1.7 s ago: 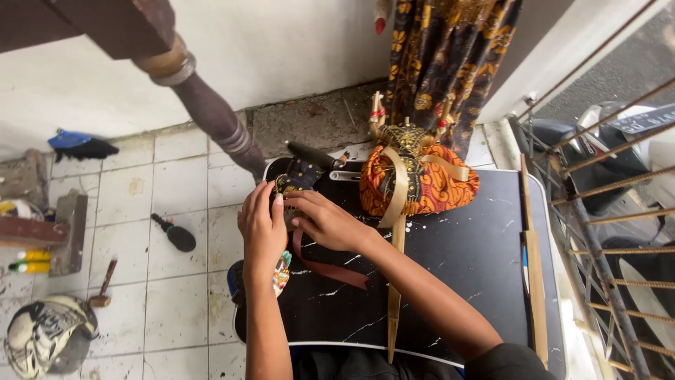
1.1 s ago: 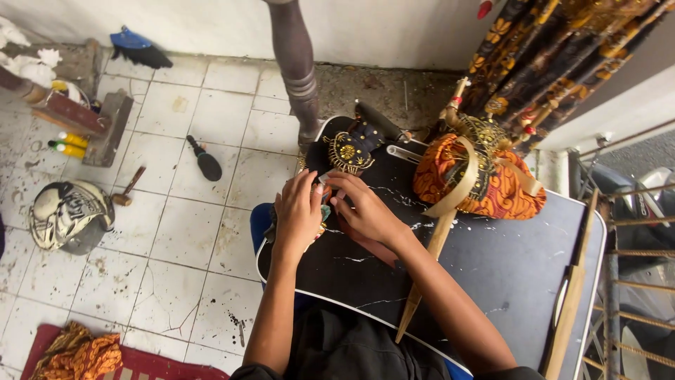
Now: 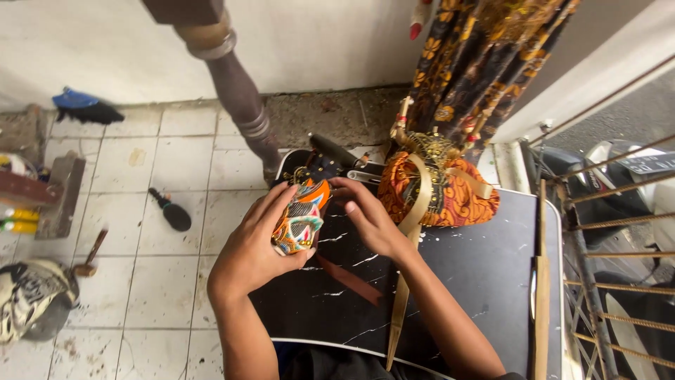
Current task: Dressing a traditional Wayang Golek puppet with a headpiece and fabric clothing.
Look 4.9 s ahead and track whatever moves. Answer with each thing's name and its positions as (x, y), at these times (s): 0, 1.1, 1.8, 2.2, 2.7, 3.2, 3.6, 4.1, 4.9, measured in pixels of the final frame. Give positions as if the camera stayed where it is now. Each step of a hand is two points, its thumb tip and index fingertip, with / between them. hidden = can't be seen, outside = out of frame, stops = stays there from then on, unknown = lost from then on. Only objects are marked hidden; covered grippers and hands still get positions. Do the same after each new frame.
painted puppet head with crown: (299, 220) (492, 97) (494, 94) (488, 90) (474, 78) (474, 69) (469, 76) (463, 88) (457, 94)
left hand: (306, 256)/(295, 186) (482, 135)/(470, 69) (469, 76)/(470, 68) (462, 77)/(460, 65) (447, 75)/(446, 65) (438, 102)/(431, 92) (439, 108)/(433, 98) (455, 94)/(441, 89) (437, 164)/(411, 165)
right hand: (348, 202)/(332, 177) (509, 108)/(497, 89) (494, 108)/(500, 82) (470, 91)/(497, 54) (455, 75)/(471, 53) (458, 64)/(478, 49) (454, 68)/(472, 55) (462, 74)/(477, 73) (448, 74)/(456, 73)

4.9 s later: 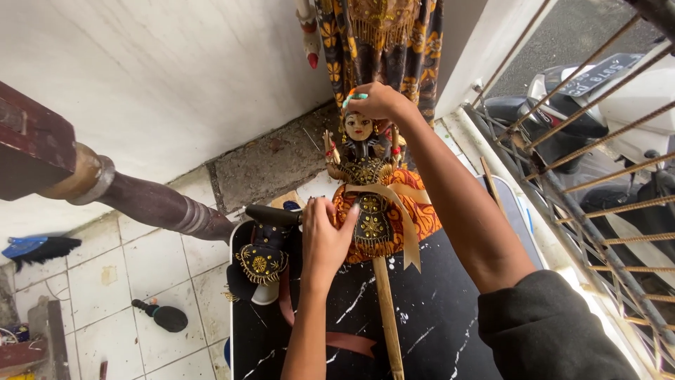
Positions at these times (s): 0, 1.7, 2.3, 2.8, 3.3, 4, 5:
painted puppet head with crown: (358, 118) hidden hidden outside outside outside outside
puppet body with orange batik skirt: (378, 206) (388, 111) (389, 75) (393, 79) (399, 112) (385, 93) (361, 99)
left hand: (356, 206)/(337, 211) (397, 213)/(401, 224) (396, 186)/(384, 155) (399, 178)/(381, 156) (422, 203)/(385, 184) (402, 177)/(386, 161) (363, 200)/(353, 183)

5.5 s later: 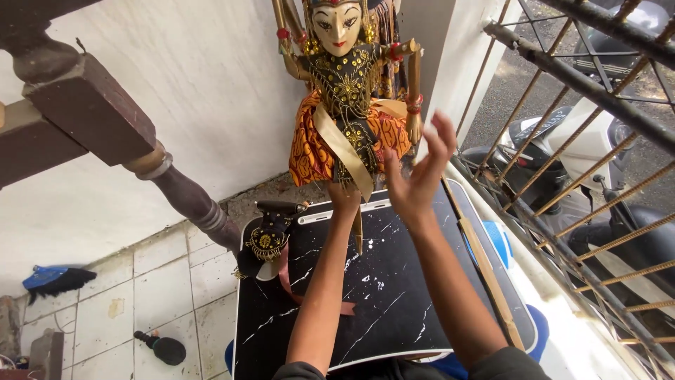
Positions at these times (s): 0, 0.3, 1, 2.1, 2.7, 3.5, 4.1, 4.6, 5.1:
painted puppet head with crown: (336, 23) (335, 33) (350, 37) (382, 52) (370, 61) (335, 68) (322, 76) (325, 84) (320, 80)
puppet body with orange batik skirt: (346, 125) (342, 130) (339, 132) (368, 154) (362, 159) (355, 157) (347, 164) stops
left hand: (353, 173)/(349, 159) (353, 177)/(350, 162) (362, 168)/(330, 147) (332, 155)/(331, 143) (338, 102)/(333, 106) (304, 79)/(306, 78) (293, 82)/(284, 60) (296, 86)/(298, 83) (289, 86)/(292, 87)
right hand: (384, 147)/(412, 120) (362, 151)/(375, 117) (326, 112)/(365, 48) (359, 99)/(388, 58) (344, 112)/(380, 67) (374, 138)/(382, 103) (390, 175)/(401, 164) (360, 204)/(363, 192) (382, 194)/(380, 187)

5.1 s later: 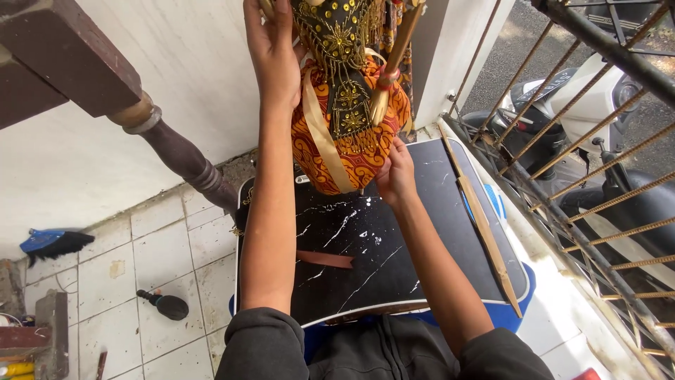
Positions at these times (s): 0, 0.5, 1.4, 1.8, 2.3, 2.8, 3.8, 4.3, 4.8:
puppet body with orange batik skirt: (346, 106) (341, 104) (354, 118) (357, 118) (361, 113) (368, 109) (366, 114) (363, 112) (360, 120)
left hand: (282, 2)/(286, 6) (281, 0)/outside (293, 12)/outside (310, 60)/(286, 28) (347, 128)/(319, 73) (369, 184)/(350, 149) (351, 30)/(339, 41) (350, 34)/outside (357, 37)/outside
right hand: (383, 143)/(380, 136) (377, 159)/(392, 150) (343, 54)/outside (332, 61)/outside (342, 62)/outside (345, 62)/outside (361, 63)/outside (374, 106)/(403, 58) (378, 104)/(403, 40)

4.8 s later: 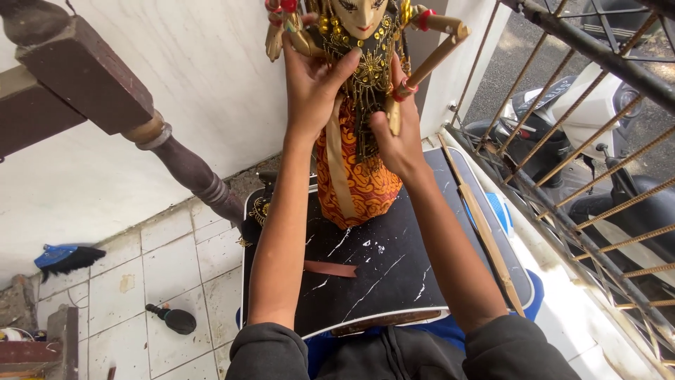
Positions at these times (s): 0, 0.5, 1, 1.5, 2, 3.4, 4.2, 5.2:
painted puppet head with crown: (361, 17) (344, 11) (347, 6) outside outside outside outside (317, 30)
left hand: (353, 57)/(316, 19) (344, 56)/(310, 31) (295, 32)/(305, 4) outside outside (292, 63)/(276, 56) (251, 71)/(267, 59) (353, 126)/(326, 86)
right hand: (374, 116)/(396, 58) (361, 114)/(390, 65) (353, 56)/(386, 1) (348, 50)/outside (348, 48)/outside (350, 57)/outside (353, 60)/(387, 4) (366, 146)/(377, 109)

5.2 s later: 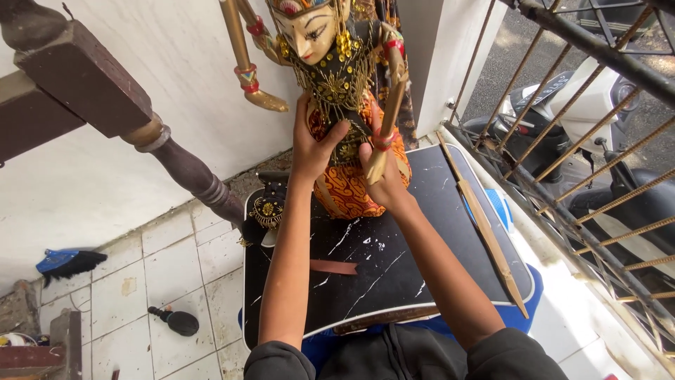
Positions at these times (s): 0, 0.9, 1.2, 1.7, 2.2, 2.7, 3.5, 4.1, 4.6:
painted puppet head with crown: (309, 27) (318, 52) hidden hidden hidden hidden hidden hidden hidden
puppet body with orange batik skirt: (350, 137) (348, 134) (345, 136) (355, 139) (354, 133) (353, 134) (345, 133) (355, 132) (372, 135)
left hand: (347, 123)/(319, 83) (357, 140)/(339, 119) (351, 137)/(336, 118) (355, 136)/(345, 121) (348, 133)/(331, 113) (349, 134)/(334, 114) (343, 131)/(333, 118) (359, 134)/(346, 114) (359, 143)/(352, 126)
right hand: (361, 142)/(371, 105) (361, 192)/(369, 187) (379, 200)/(387, 179) (384, 191)/(383, 189) (389, 170)/(395, 169) (399, 185)/(388, 185) (395, 182)/(411, 171) (375, 146)/(381, 112) (350, 133)/(391, 82)

